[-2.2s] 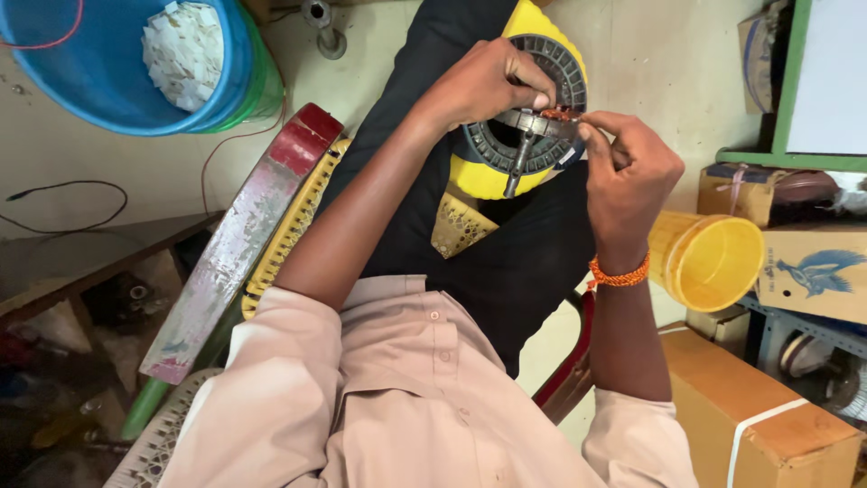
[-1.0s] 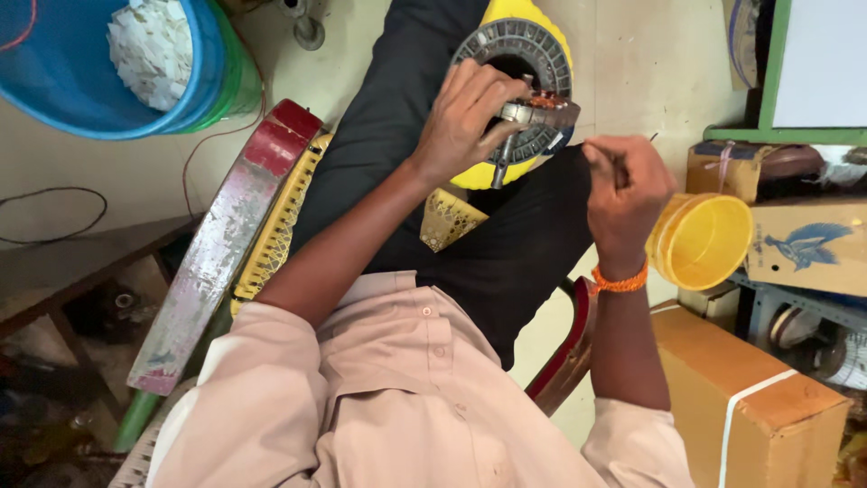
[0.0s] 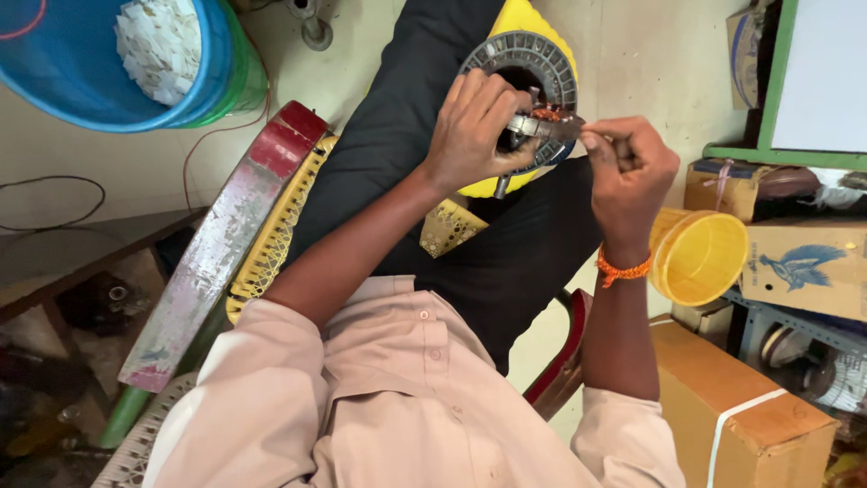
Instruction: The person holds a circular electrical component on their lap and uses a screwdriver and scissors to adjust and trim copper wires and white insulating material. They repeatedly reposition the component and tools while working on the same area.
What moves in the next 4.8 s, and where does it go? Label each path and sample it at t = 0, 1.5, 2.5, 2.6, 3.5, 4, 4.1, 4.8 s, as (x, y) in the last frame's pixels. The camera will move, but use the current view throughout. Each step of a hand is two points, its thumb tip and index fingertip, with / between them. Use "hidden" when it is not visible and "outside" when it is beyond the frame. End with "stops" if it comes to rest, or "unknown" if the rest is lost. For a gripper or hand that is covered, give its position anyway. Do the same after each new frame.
left hand: (530, 139)/(522, 105) (531, 97)/(544, 79) (533, 153)/(537, 87) (535, 150)/(539, 99) (549, 100)/(542, 80) (543, 102)/(554, 94) (538, 96)/(551, 87) (529, 90)/(544, 81)
right hand: (588, 127)/(596, 129) (550, 126)/(558, 126) (520, 183)/(523, 180) (524, 195)/(521, 189) (584, 64)/(592, 58) (566, 110)/(570, 110) (562, 123)/(565, 119) (535, 152)/(533, 144)

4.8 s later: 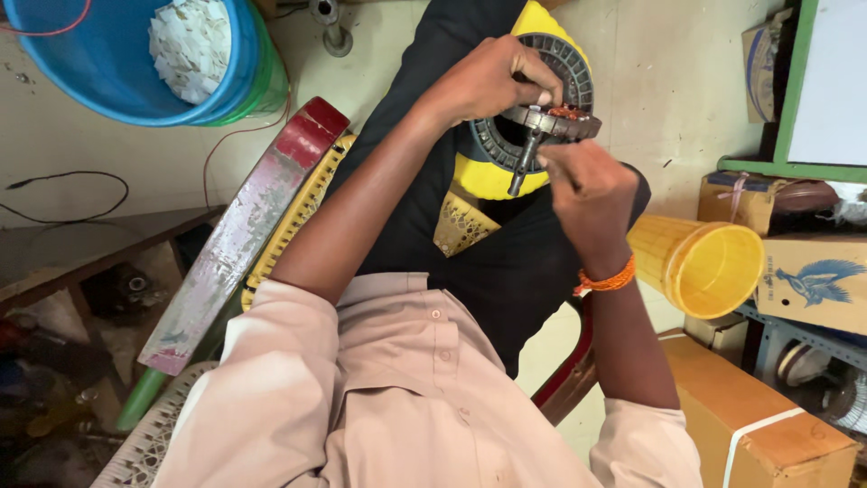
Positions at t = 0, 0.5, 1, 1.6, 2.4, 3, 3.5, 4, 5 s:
left hand: (544, 101)/(559, 93) (550, 147)/(552, 107) (539, 147)/(541, 110) (572, 108)/(574, 95) (552, 107)/(565, 95) (547, 105)/(560, 94) (549, 145)/(558, 112) (548, 138)/(548, 102) (538, 132)/(542, 99)
right hand: (549, 159)/(547, 151) (573, 185)/(576, 183) (602, 118)/(611, 126) (584, 94)/(595, 95) (571, 163)/(573, 151) (549, 174)/(545, 169) (580, 189)/(582, 184) (590, 113)/(601, 112) (592, 103)/(598, 96)

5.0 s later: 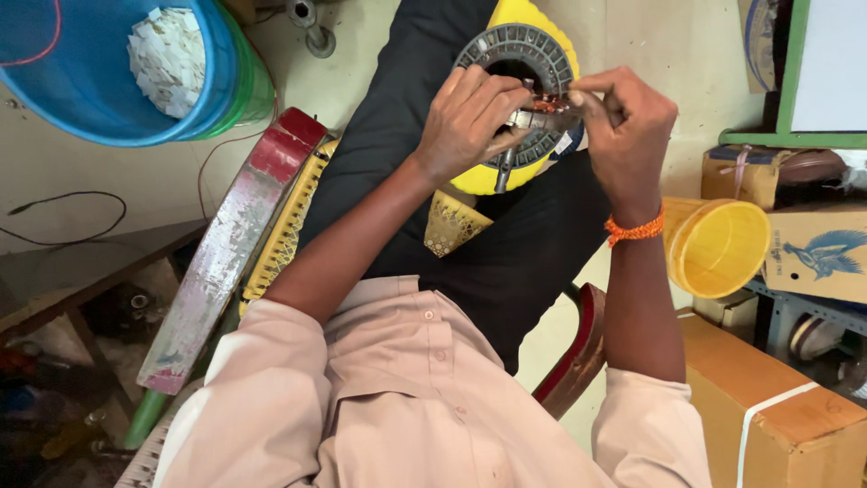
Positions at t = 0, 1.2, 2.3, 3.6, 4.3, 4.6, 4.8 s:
left hand: (524, 127)/(524, 92) (532, 95)/(543, 84) (529, 133)/(523, 95) (521, 94)/(532, 81) (535, 128)/(539, 69) (527, 133)/(528, 93) (521, 130)/(519, 92)
right hand: (576, 92)/(582, 84) (562, 118)/(566, 108) (575, 132)/(583, 133) (546, 131)/(551, 123) (524, 178)/(531, 177) (563, 173)/(567, 168) (578, 132)/(584, 133)

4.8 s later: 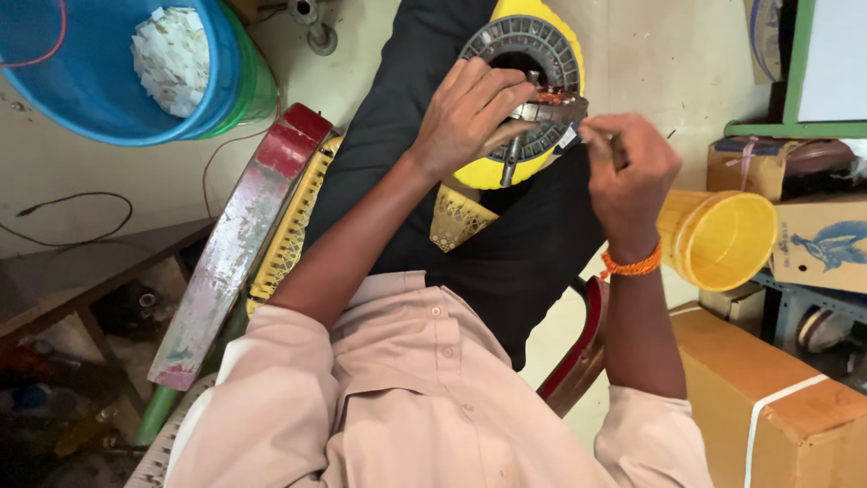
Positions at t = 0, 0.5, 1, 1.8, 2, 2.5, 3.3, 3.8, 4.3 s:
left hand: (530, 124)/(528, 86) (541, 132)/(534, 88) (549, 88)/(557, 77) (538, 91)/(550, 75) (547, 80)/(549, 70) (537, 128)/(540, 87) (573, 77)/(551, 43) (529, 90)/(542, 78) (546, 112)/(539, 60)
right hand: (586, 125)/(593, 127) (573, 70)/(581, 69) (574, 80)/(578, 78) (555, 132)/(557, 121) (531, 158)/(532, 153) (600, 139)/(610, 141) (567, 54)/(585, 51) (557, 117)/(560, 110) (535, 170)/(537, 167)

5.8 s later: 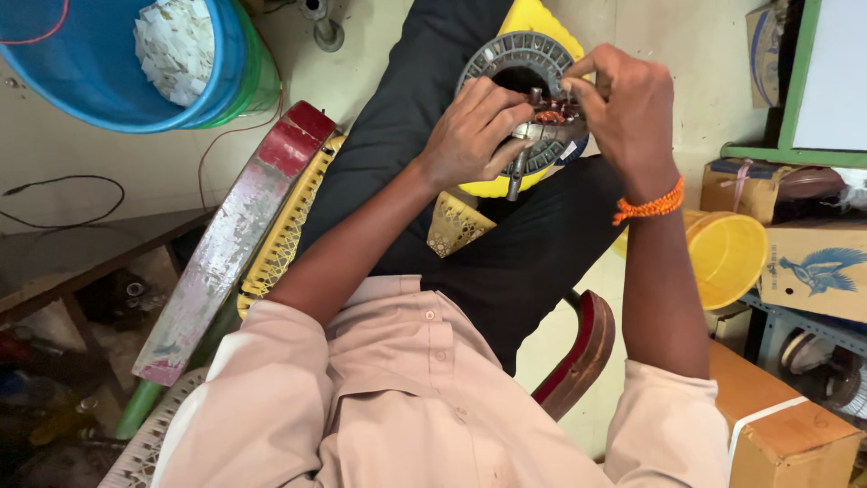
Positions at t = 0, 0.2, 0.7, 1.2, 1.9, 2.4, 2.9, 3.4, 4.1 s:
left hand: (529, 144)/(527, 109) (548, 129)/(524, 102) (536, 106)/(545, 96) (540, 104)/(555, 91) (539, 139)/(550, 94) (543, 139)/(549, 94) (548, 139)/(551, 98) (573, 102)/(567, 96) (551, 100)/(563, 90)
right hand: (569, 82)/(578, 79) (567, 71)/(579, 63) (556, 112)/(564, 105) (549, 149)/(557, 145) (604, 159)/(613, 161) (596, 100)/(604, 107) (614, 98)/(622, 109) (577, 69)/(602, 65) (558, 135)/(565, 133)

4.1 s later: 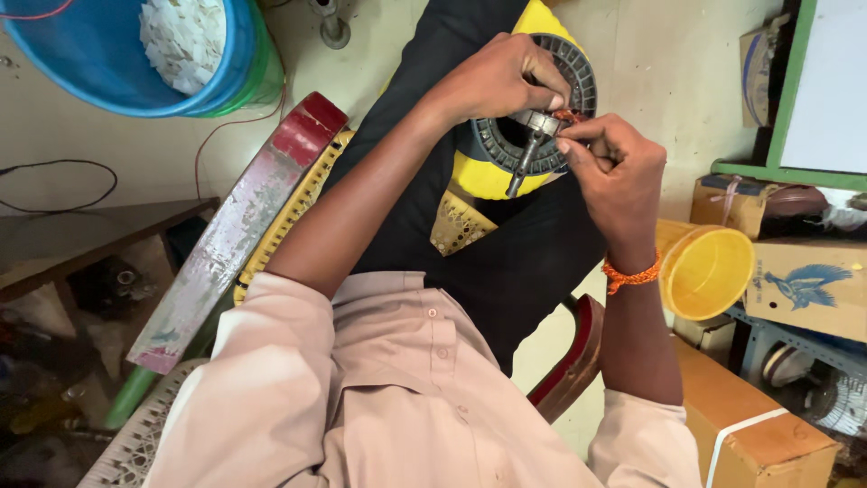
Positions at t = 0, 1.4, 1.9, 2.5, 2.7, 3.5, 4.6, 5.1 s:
metal stator with copper windings and shaft: (545, 125) (554, 126) (554, 131) (555, 130) (554, 129) (556, 123) (559, 132) (564, 133)
left hand: (556, 105)/(569, 95) (548, 143)/(547, 102) (567, 124)/(563, 94) (590, 107)/(576, 98) (575, 99)/(577, 92) (560, 102)/(577, 93) (559, 147)/(556, 109) (582, 118)/(569, 103)
right hand: (563, 139)/(570, 137) (591, 122)/(604, 124) (593, 84)/(603, 82) (601, 80)/(611, 79) (594, 80)/(607, 82) (542, 161)/(549, 161) (620, 151)/(627, 149) (594, 83)/(605, 82)

